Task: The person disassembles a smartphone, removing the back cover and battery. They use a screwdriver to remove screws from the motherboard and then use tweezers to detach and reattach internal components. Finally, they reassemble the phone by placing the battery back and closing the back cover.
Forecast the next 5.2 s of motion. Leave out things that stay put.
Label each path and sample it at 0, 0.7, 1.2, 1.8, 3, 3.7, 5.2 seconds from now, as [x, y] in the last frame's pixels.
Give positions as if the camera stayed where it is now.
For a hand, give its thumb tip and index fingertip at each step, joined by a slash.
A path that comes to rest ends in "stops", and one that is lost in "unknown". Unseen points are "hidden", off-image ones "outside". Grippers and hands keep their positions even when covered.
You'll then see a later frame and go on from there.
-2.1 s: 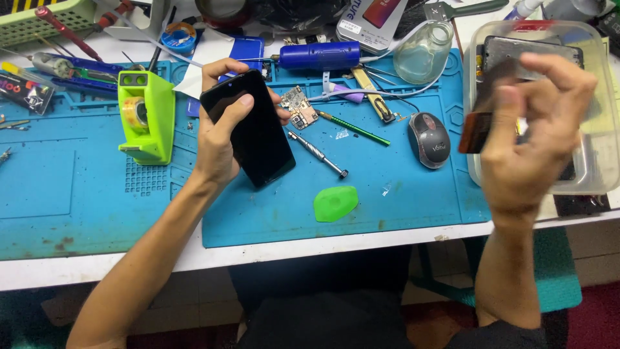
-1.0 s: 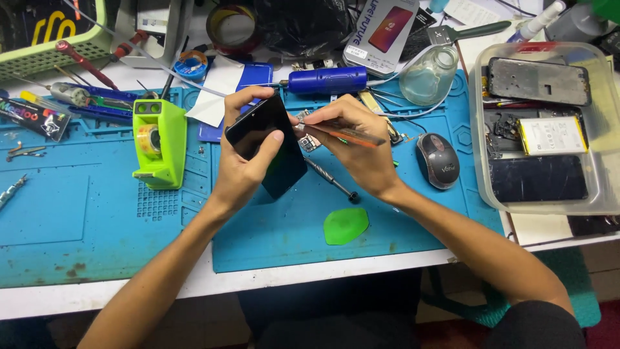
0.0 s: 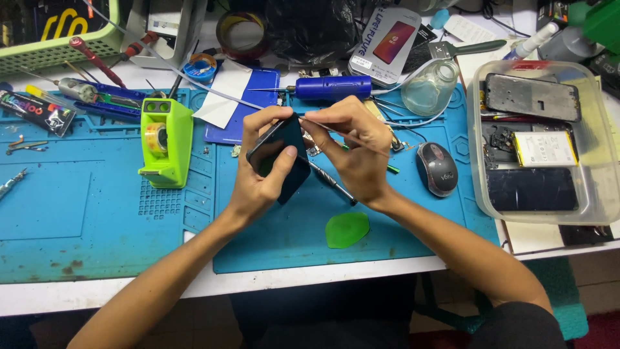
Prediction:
smartphone body frame: [279, 157] [284, 163] [292, 162] [284, 160] [278, 152] [283, 157] [281, 159]
flat metal pry tool with black and orange handle: [345, 136] [360, 149] [361, 151] [359, 151] [343, 165] [355, 158] [357, 140]
left hand: [291, 149]/[283, 112] [302, 157]/[301, 124] [288, 148]/[303, 118] [264, 134]/[298, 117] [242, 108]/[288, 106] [251, 123]/[293, 114] [248, 112]/[290, 116]
right hand: [305, 126]/[309, 114] [311, 135]/[318, 127] [317, 134]/[323, 125] [314, 130]/[320, 128] [308, 149]/[311, 135] [315, 144]/[321, 142] [313, 144]/[311, 137]

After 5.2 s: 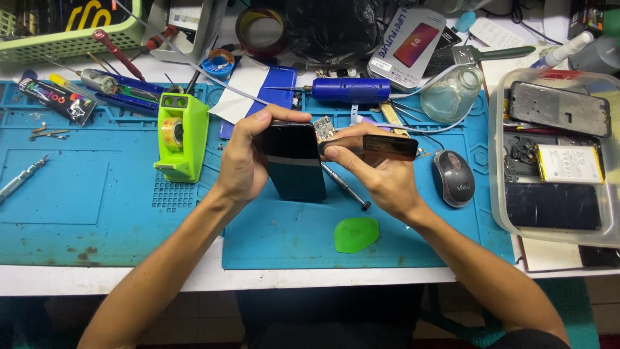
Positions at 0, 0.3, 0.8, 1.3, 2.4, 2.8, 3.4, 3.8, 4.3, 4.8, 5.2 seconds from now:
smartphone body frame: [294, 161] [295, 162] [296, 167] [294, 171] [290, 165] [290, 167] [280, 167] [273, 156] [277, 165] [283, 149] [287, 180]
flat metal pry tool with black and orange handle: [372, 146] [372, 147] [366, 172] [362, 180] [351, 189] [350, 191] [345, 191] [334, 183] [327, 202] [380, 205] [386, 149]
left hand: [263, 112]/[305, 118] [262, 113]/[304, 121] [268, 123]/[307, 130] [271, 126]/[309, 137] [263, 129]/[275, 116] [273, 145]/[295, 144] [298, 153]/[282, 154] [289, 142]/[280, 145] [295, 156]/[293, 156] [308, 163]/[263, 129] [306, 159]/[308, 119]
right hand: [327, 148]/[325, 140] [327, 150]/[325, 144] [323, 162]/[325, 155] [319, 168]/[320, 163] [314, 170]/[312, 168] [312, 172]/[312, 172] [309, 177]/[306, 171] [312, 176]/[303, 164] [315, 196]/[310, 195] [352, 183]/[359, 180] [352, 146]/[354, 138]

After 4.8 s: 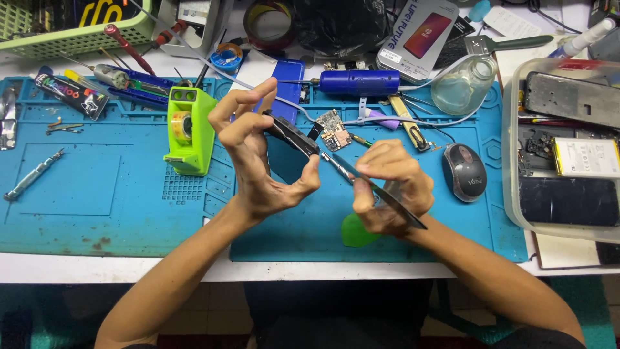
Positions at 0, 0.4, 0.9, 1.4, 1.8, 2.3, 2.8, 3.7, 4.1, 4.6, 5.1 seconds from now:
smartphone body frame: [289, 141] [293, 172] [296, 189] [285, 187] [281, 176] [281, 155] [295, 152] [292, 134] [293, 133] [268, 122] [277, 145]
flat metal pry tool with black and orange handle: [387, 198] [393, 140] [379, 161] [367, 160] [363, 155] [350, 156] [365, 158] [327, 179] [326, 179] [350, 179] [339, 167]
left hand: [314, 155]/[268, 120] [312, 151]/[314, 112] [302, 187]/[322, 140] [273, 179]/[296, 178] [256, 158]/[277, 154] [279, 151]/[287, 121] [299, 136]/[294, 126] [325, 134]/[289, 101] [322, 136]/[286, 101] [276, 106]/[237, 72] [288, 137]/[274, 89]
right hand: [358, 176]/[366, 173] [359, 139]/[360, 130] [349, 160]/[341, 160] [335, 165]/[328, 158] [329, 160]/[331, 155] [324, 158]/[321, 155] [333, 151]/[333, 150] [310, 181]/[319, 180] [311, 182]/[320, 181] [330, 170]/[332, 184] [314, 170]/[331, 148]

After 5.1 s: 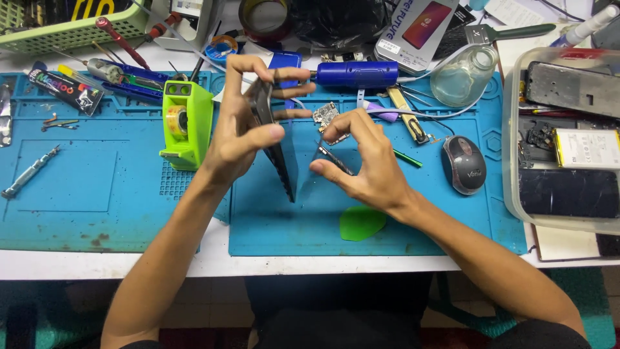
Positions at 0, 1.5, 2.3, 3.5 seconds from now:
smartphone body frame: [272, 138] [254, 82] [235, 79] [275, 89]
phone display panel: hidden [388, 107] [397, 119] [340, 105]
left hand: [283, 130]/[268, 81] [283, 135]/[281, 58] [264, 127]/[264, 43] [251, 80]/[312, 79]
right hand: [311, 163]/[328, 141] [356, 140]/[373, 86] [362, 152]/[395, 86] [332, 136]/[339, 92]

